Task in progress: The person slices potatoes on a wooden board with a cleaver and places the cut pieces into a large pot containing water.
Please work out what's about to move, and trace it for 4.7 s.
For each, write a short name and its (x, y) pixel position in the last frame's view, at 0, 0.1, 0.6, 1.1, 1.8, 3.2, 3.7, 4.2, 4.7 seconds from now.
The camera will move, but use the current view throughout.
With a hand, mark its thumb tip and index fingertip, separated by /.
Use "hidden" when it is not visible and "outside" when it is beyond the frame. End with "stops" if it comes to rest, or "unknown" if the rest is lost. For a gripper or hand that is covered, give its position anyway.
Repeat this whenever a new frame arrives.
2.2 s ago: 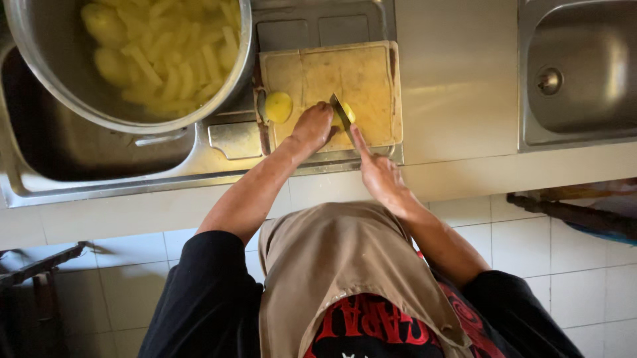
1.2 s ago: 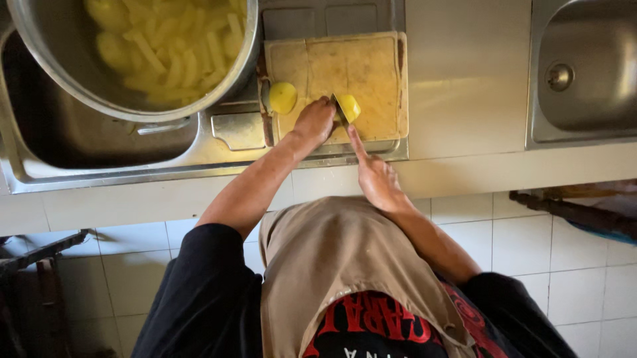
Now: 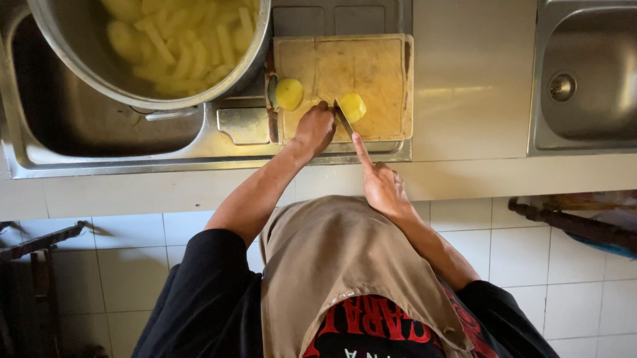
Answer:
cleaver with orange handle: (345, 121) (345, 121) (367, 166) (396, 160) (391, 156) (378, 148) (380, 149) (376, 136) (373, 125)
peeled potato half: (289, 93) (289, 93) (289, 93) (289, 93) (289, 93) (289, 93) (299, 97) (343, 116) (353, 116)
left hand: (333, 124)/(332, 115) (333, 124)/(332, 116) (336, 123)/(334, 108) (229, 133)/(223, 134) (334, 118)/(359, 103) (308, 211)/(321, 192) (308, 113)/(292, 85) (344, 126)/(343, 97) (353, 114)/(340, 107)
right hand: (370, 174)/(361, 135) (371, 174)/(361, 136) (385, 192)/(380, 154) (400, 182)/(411, 145) (398, 181)/(410, 146) (387, 179)/(399, 143) (387, 176)/(397, 138) (384, 171)/(392, 134) (384, 169)/(387, 130)

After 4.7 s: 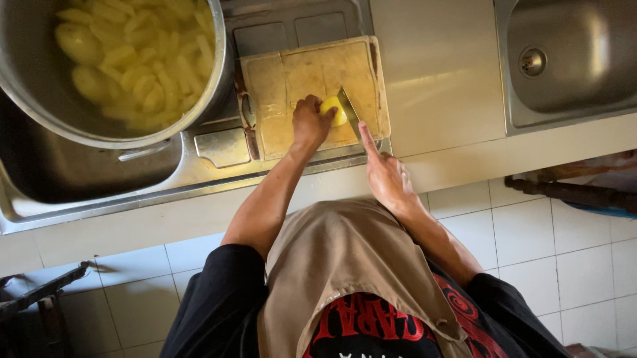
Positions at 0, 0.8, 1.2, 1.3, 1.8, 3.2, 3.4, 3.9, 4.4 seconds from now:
cleaver with orange handle: (353, 118) (348, 117) (346, 114) (345, 113) (354, 113) (343, 110) (343, 112) (345, 116) (340, 114)
right hand: (371, 160)/(368, 121) (370, 164)/(363, 126) (375, 164)/(362, 124) (374, 164)/(361, 125) (371, 159)/(368, 120) (366, 157)/(360, 116) (365, 157)/(359, 117) (366, 154)/(361, 114) (366, 159)/(355, 117)

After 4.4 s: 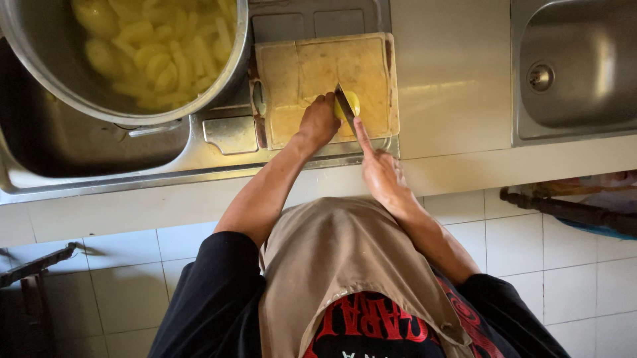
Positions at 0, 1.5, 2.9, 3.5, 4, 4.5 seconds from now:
cleaver with orange handle: (348, 113) (359, 135) (336, 125) (351, 123) (339, 127) (372, 156)
large peeled potato: (96, 16) (96, 16) (96, 16) (96, 16) outside (94, 8)
left hand: (340, 121)/(332, 101) (338, 112)/(330, 90) (128, 62)/(99, 39) (100, 35)/(98, 26) (111, 11)/outside outside
right hand: (370, 160)/(363, 118) (378, 170)/(375, 128) (350, 158)/(356, 103) (352, 151)/(375, 107) (345, 158)/(360, 109) (378, 186)/(394, 139)

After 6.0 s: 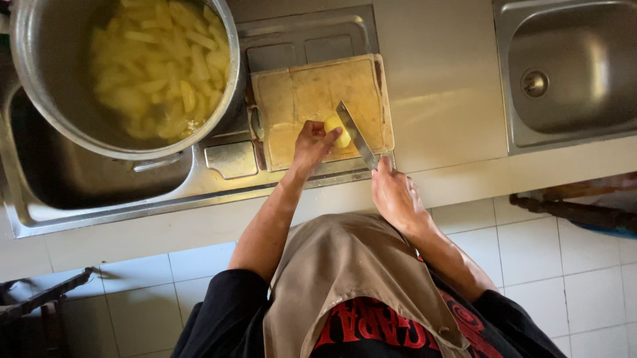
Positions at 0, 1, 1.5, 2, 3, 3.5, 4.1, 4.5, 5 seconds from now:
cleaver with orange handle: (358, 138) (357, 136) (343, 129) (340, 127) (330, 121) (342, 164) stops
large peeled potato: (337, 131) (338, 129) (340, 128) (340, 129) (335, 132) (327, 151) (329, 155) (332, 159) (328, 154)
thick peeled potato half: hidden hidden hidden hidden (342, 140) (255, 131) stops
left hand: (339, 128)/(328, 128) (342, 129)/(329, 126) (342, 132)/(331, 127) (345, 134)/(325, 132) (351, 136)/(334, 128) (304, 161)/(313, 125) (338, 178)/(336, 140) (343, 178)/(340, 146) (348, 144)/(336, 142)
right hand: (373, 173)/(382, 164) (372, 168)/(382, 170) (359, 161)/(364, 159) (355, 157)/(362, 155) (352, 150)/(352, 145) (348, 179)/(355, 156) (347, 184)/(356, 156) (352, 182)/(359, 154) (354, 180)/(359, 158)

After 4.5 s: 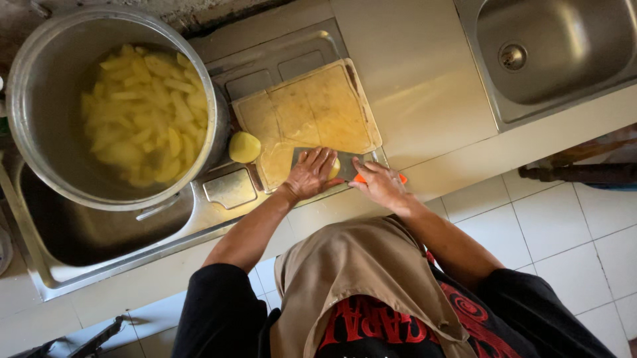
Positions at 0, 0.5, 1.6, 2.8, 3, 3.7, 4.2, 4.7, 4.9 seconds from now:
cleaver with orange handle: (341, 167) (343, 166) (381, 182) (345, 138) (345, 140) (344, 141) (343, 140) (345, 139) (354, 138)
large peeled potato: (327, 166) (324, 161) (299, 120) (328, 138) stops
left hand: (342, 182)/(333, 152) (341, 149)/(330, 149) (291, 116)/(293, 109) (331, 135)/(314, 130) (331, 134)/(315, 130) (331, 136)/(314, 133) (333, 141)/(315, 132) (338, 146)/(314, 129) (338, 155)/(327, 126)
right hand: (350, 185)/(353, 157) (354, 183)/(354, 161) (389, 192)/(396, 190) (369, 175)/(359, 139) (369, 176)/(360, 139) (367, 178)/(359, 141) (366, 178)/(358, 140) (369, 176)/(361, 140) (373, 170)/(369, 134)

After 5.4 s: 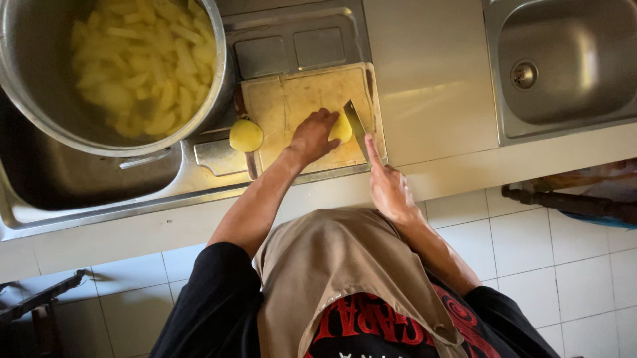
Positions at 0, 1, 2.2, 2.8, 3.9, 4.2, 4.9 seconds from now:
right hand: (375, 172)/(375, 134) (372, 178)/(370, 135) (371, 176)/(367, 132) (370, 169)/(370, 129) (362, 170)/(369, 153) stops

